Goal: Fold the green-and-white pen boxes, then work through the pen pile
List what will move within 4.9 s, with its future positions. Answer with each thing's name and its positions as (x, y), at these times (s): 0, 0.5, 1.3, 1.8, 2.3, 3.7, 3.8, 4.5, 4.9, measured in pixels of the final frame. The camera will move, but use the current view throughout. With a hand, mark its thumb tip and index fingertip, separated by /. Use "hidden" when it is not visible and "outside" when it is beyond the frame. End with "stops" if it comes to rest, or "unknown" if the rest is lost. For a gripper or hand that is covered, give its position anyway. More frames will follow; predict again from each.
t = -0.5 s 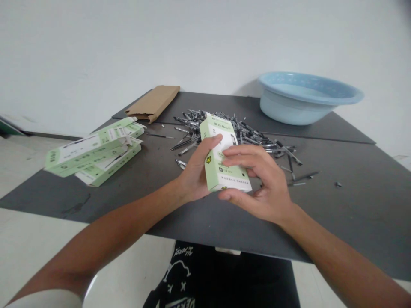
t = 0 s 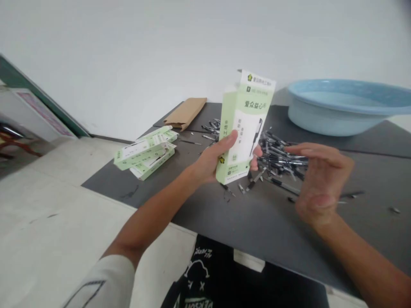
green-and-white pen box: (244, 128) (198, 154) (170, 170) (166, 173) stops
clear pen barrel with black grip: hidden hidden hidden hidden hidden hidden hidden (237, 138) (228, 128)

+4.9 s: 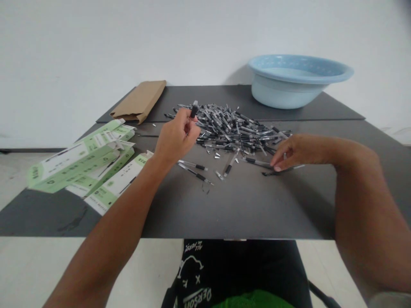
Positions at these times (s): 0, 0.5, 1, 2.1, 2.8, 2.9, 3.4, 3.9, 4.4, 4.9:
clear pen barrel with black grip: (193, 113) (194, 114) (199, 116) (218, 141) (213, 135) (216, 136) (233, 158) (236, 162) (237, 163) (237, 159)
thin pen refill: hidden hidden hidden (242, 140) (238, 131) (241, 129) (287, 108) (316, 113) (319, 108) (266, 129)
left hand: (192, 126)/(195, 120) (191, 127)/(195, 122) (195, 129)/(198, 126) (221, 147)/(216, 156) (244, 149)/(215, 150) (246, 151)/(217, 151) (239, 163)/(231, 175) (238, 168)/(232, 181) (239, 167)/(231, 181) (240, 164)/(233, 178)
right hand: (277, 167)/(273, 167) (262, 167)/(259, 169) (260, 165)/(257, 166) (249, 139)/(246, 138) (247, 134)/(240, 122) (254, 122)/(247, 109) (301, 86)/(291, 94) (333, 87)/(324, 95) (335, 83)/(318, 99) (263, 130)/(256, 136)

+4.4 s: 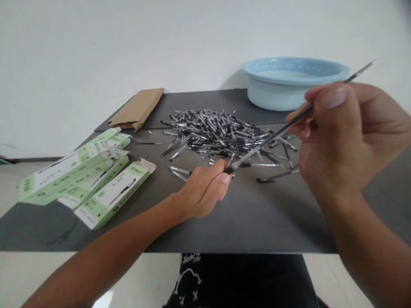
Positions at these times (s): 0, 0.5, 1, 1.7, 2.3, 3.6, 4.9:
clear pen barrel with black grip: (228, 170) (228, 166) (217, 154) (211, 147) (225, 162) (231, 174) (239, 176)
thin pen refill: (304, 113) (251, 136) hidden hidden hidden hidden hidden
silver cone pen tip: hidden hidden hidden hidden (236, 153) (254, 166) (244, 163)
left hand: (229, 176)/(223, 190) (230, 172)/(225, 186) (217, 157)/(216, 174) (211, 151)/(210, 168) (225, 166)/(216, 180) (226, 178)/(221, 186) (248, 182)/(241, 192)
right hand: (319, 85)/(302, 103) (247, 138)/(242, 143) unknown

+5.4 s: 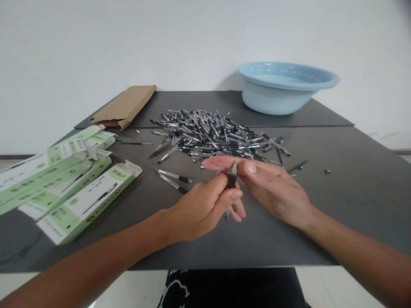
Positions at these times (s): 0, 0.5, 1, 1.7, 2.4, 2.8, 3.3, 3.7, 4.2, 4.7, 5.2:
clear pen barrel with black grip: (231, 181) (234, 181) (231, 176) (234, 180) (219, 161) (171, 126) (171, 127) (177, 129) (173, 131) (179, 136) (182, 139)
silver cone pen tip: (234, 168) (236, 164) (234, 161) (238, 163) (220, 142) (167, 109) (167, 110) (176, 114) (171, 113) (178, 119) (181, 122)
left hand: (243, 191)/(239, 205) (245, 190)/(240, 203) (245, 188)/(238, 200) (245, 189)/(238, 205) (227, 166)/(223, 180) (170, 125)/(187, 143) (174, 129)/(187, 145) (185, 134)/(191, 151) (182, 134)/(184, 153) (191, 138)/(189, 157) (193, 138)/(190, 159)
right hand: (248, 166)/(211, 162) (244, 166)/(213, 161) (247, 158)/(206, 163) (240, 170)/(221, 172) (255, 138)/(235, 136) (222, 186)/(218, 175) (209, 199)/(204, 183) (204, 194)/(206, 186) (209, 189)/(212, 180) (219, 186)/(212, 183) (221, 176)/(211, 172)

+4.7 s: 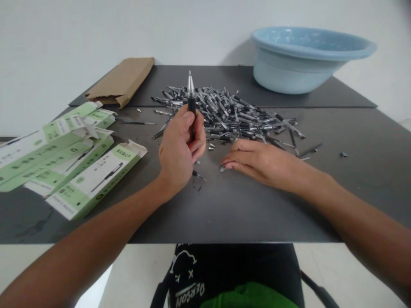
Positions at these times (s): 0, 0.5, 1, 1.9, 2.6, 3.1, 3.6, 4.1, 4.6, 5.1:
clear pen barrel with black grip: (191, 105) (195, 109) (196, 109) (196, 109) (200, 113) stops
silver cone pen tip: (190, 81) (195, 85) (196, 86) (196, 87) (201, 94) (203, 95) (204, 95) (203, 93) (205, 96) (203, 99)
clear pen with black grip: (227, 156) (227, 156) (227, 156) hidden (216, 164) (222, 165) (225, 162) stops
left hand: (206, 107)/(201, 132) (210, 106)/(203, 135) (210, 110)/(204, 134) (208, 113)/(203, 134) (214, 115)/(203, 137) (213, 119)/(206, 138) (214, 117)/(209, 138) (211, 116)/(208, 138) stops
right hand: (230, 167)/(221, 164) (232, 156)/(219, 153) (229, 156)/(216, 152) (224, 146)/(214, 143) (221, 167)/(213, 157) (229, 169)/(217, 147) (228, 165)/(215, 144) (222, 152)/(217, 147) (230, 149)/(223, 146) (310, 131)/(306, 130)

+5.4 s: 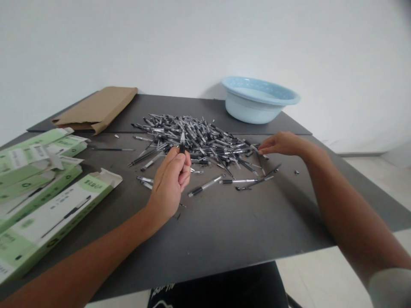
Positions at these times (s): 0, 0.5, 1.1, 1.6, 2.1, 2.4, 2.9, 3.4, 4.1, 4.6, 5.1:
clear pen barrel with black grip: (182, 149) (182, 148) (174, 143) (178, 145) (210, 178) (211, 182) (215, 185) (215, 182) (216, 179) (216, 179) (224, 177)
silver cone pen tip: (182, 137) (182, 136) (173, 130) (178, 133) (222, 171) (225, 171) (227, 176) hidden hidden hidden hidden
clear pen cap with black clip: hidden hidden hidden hidden (232, 134) (230, 150) (237, 157) (233, 161) (229, 169) (226, 170) (239, 142)
left hand: (186, 151)/(188, 167) (185, 149)/(187, 167) (179, 145)/(181, 161) (182, 149)/(185, 163) (210, 183)/(209, 195) (212, 189)/(213, 197) (215, 195)/(218, 203) (215, 188)/(219, 197) (217, 187)/(222, 184) (217, 185)/(218, 186) (211, 186)/(221, 194)
right hand: (263, 150)/(260, 151) (261, 152)/(258, 151) (255, 153)/(252, 151) (252, 155)/(248, 154) (233, 147)/(225, 132) (234, 152)/(223, 139) (241, 158)/(229, 152) (234, 164)/(224, 154) (233, 165)/(223, 160) (229, 168)/(219, 160) (237, 151)/(226, 158)

